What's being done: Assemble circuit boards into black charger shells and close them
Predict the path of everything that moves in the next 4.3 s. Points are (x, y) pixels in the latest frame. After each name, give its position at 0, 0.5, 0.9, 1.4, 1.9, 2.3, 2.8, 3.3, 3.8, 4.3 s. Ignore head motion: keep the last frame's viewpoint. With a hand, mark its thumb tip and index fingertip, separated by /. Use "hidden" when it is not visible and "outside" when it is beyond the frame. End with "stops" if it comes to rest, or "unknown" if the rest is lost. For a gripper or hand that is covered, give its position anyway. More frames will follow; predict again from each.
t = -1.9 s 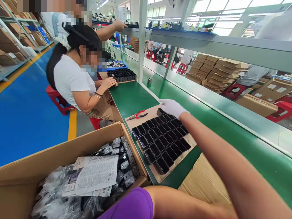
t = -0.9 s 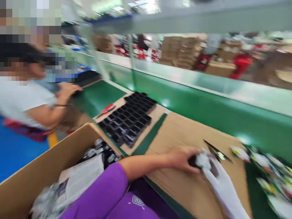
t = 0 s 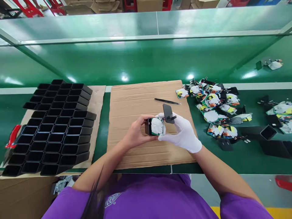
circuit board with black plug cap: (157, 126) (156, 128) (155, 129) (155, 130) (155, 128) (154, 126) (154, 126) (153, 126) (164, 120) (156, 127)
right hand: (155, 137)/(155, 116) (153, 140)/(153, 120) (152, 140)/(152, 122) (152, 141)/(154, 127) (152, 138)/(152, 128) (151, 132)/(149, 119) (150, 131)/(147, 114) (150, 134)/(149, 116) (164, 129)/(162, 110) (156, 139)/(154, 118)

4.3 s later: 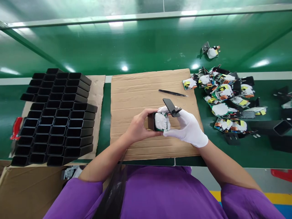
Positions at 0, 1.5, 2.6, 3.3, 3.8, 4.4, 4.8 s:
black charger shell: (152, 122) (153, 122) (153, 121) (162, 115) (162, 114) (158, 110) (135, 107)
circuit board with black plug cap: (162, 121) (161, 123) (160, 122) (163, 114) (155, 116) (152, 109) (140, 96)
left hand: (164, 133)/(159, 112) (161, 132)/(159, 113) (161, 130)/(158, 112) (157, 128)/(159, 105) (158, 124)/(157, 103) (158, 114)/(155, 99) (132, 103)/(145, 102)
right hand: (162, 134)/(160, 112) (159, 136)/(159, 118) (158, 133)/(161, 114) (155, 126)/(156, 101) (155, 123)/(161, 98) (156, 116)/(155, 100) (158, 126)/(170, 91)

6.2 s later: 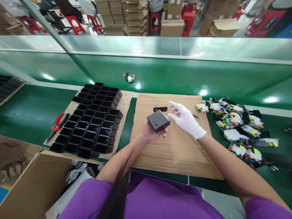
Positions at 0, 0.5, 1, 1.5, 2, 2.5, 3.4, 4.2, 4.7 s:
black charger shell: (158, 121) (140, 108) (141, 106) (158, 115) (177, 129) (179, 130) (175, 134) hidden hidden
circuit board with black plug cap: (161, 109) (138, 100) (141, 98) (158, 106) (170, 126) (178, 130) (181, 133) hidden hidden
circuit board with black plug cap: (130, 78) (116, 76) (148, 79) (247, 113) (242, 110) stops
red-handled needle-nose pliers: (56, 127) (56, 127) (56, 127) (56, 127) (56, 127) (56, 127) (56, 127) (53, 130) (66, 94)
left hand: (151, 110)/(165, 117) (135, 105)/(144, 105) (136, 103)/(145, 102) (153, 109)/(163, 112) (169, 122)/(172, 121) (182, 142)/(176, 121) (182, 145)/(178, 126) unknown
right hand: (168, 113)/(166, 101) (120, 83)/(121, 73) (145, 82)/(146, 78) (244, 112)/(245, 106) (173, 137)/(175, 119) (181, 138)/(178, 119) (184, 130)/(180, 127) (57, 128)/(55, 126) (70, 109)/(67, 102)

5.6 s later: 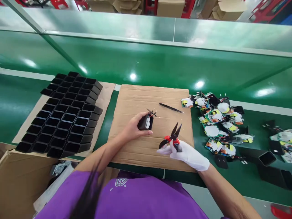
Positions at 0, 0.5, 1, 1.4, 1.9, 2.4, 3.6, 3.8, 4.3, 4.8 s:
black charger shell: (146, 123) (145, 126) (146, 127) (146, 128) (147, 130) (122, 140) (152, 165) (154, 165) (142, 156) (139, 142)
circuit board with black plug cap: (148, 122) (151, 127) (152, 127) (153, 127) (155, 129) (126, 137) (152, 164) (153, 164) (142, 155) (143, 141)
red-handled needle-nose pliers: (172, 139) (168, 136) (169, 139) (168, 140) (167, 141) (212, 162) (171, 139) (171, 139) (179, 149) (167, 162)
left hand: (153, 133)/(149, 113) (153, 137)/(152, 117) (153, 135)/(153, 117) (153, 135)/(154, 117) (152, 133)/(155, 122) (138, 144)/(136, 134) (151, 188)/(162, 158) (151, 189)/(162, 158) (140, 181)/(154, 148) (146, 151)/(146, 133)
right hand: (166, 153)/(165, 148) (171, 151)/(168, 148) (175, 147)/(169, 146) (174, 148)/(167, 145) (170, 145)/(167, 136) (199, 165)/(193, 160) (162, 146)/(155, 133) (162, 145)/(154, 136) (167, 161)/(154, 141) (167, 179)/(156, 161)

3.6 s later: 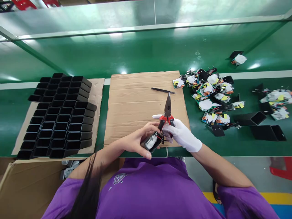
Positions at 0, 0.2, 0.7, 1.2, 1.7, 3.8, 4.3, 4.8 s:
black charger shell: (152, 143) (153, 141) (141, 136) (136, 126) (134, 127) (129, 143) (117, 136) (129, 135)
circuit board with black plug cap: (151, 142) (152, 141) (141, 136) (140, 125) (139, 125) (140, 132) (147, 120) (136, 120)
red-handled needle-nose pliers: (167, 118) (167, 117) (175, 124) (166, 139) (161, 134) (164, 137) (172, 128) (158, 126)
left hand: (153, 161)/(161, 136) (153, 160)/(161, 136) (142, 155)/(152, 128) (145, 134)/(141, 117) (143, 131)/(139, 116) (132, 143)/(135, 134) (129, 146)/(126, 128) (135, 140)/(139, 126)
right hand: (160, 126)/(152, 116) (159, 125)/(151, 119) (166, 138)/(152, 123) (168, 153)/(156, 140) (165, 141)/(154, 132) (167, 138)/(167, 142) (171, 129)/(175, 134) (166, 129)/(156, 121)

